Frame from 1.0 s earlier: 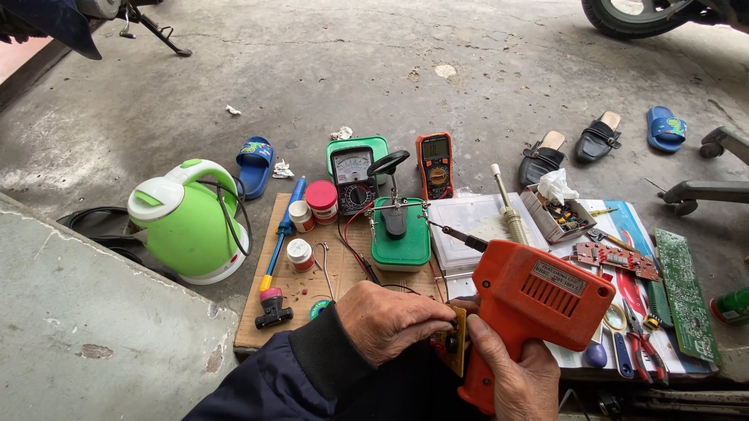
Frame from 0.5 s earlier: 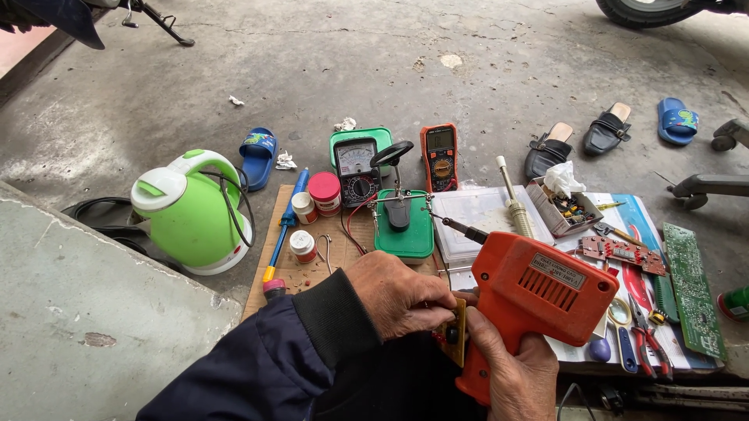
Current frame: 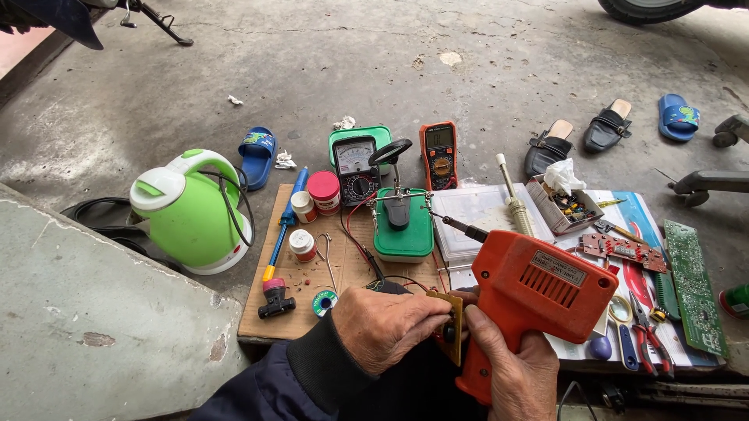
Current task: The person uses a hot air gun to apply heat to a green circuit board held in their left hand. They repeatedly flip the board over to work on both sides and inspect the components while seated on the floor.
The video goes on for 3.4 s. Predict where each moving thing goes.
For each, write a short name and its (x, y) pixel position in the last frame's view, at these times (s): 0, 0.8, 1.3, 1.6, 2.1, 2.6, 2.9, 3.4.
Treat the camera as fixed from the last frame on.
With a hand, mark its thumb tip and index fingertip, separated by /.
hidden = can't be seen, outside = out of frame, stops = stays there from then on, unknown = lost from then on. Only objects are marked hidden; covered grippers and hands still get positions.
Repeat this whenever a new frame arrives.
orange soldering gun: (538, 290) (533, 291) (536, 291) (534, 289) (537, 290) (537, 293) (531, 291) (556, 295)
small green and tan circuit board: (453, 327) (450, 332) (453, 330) (452, 332) (452, 328) (451, 330) (443, 323) (408, 288)
left hand: (445, 321)/(449, 305) (440, 319)/(444, 307) (440, 319)/(444, 307) (436, 321)/(441, 308) (441, 321)/(446, 308) (444, 320)/(447, 312) (435, 313)/(437, 314) (395, 270)/(398, 267)
right hand: (472, 307)/(481, 294) (467, 307)/(477, 292) (467, 308)/(474, 292) (464, 308)/(468, 290) (469, 307)/(474, 292) (466, 309)/(468, 294) (463, 309)/(461, 292) (484, 307)/(483, 290)

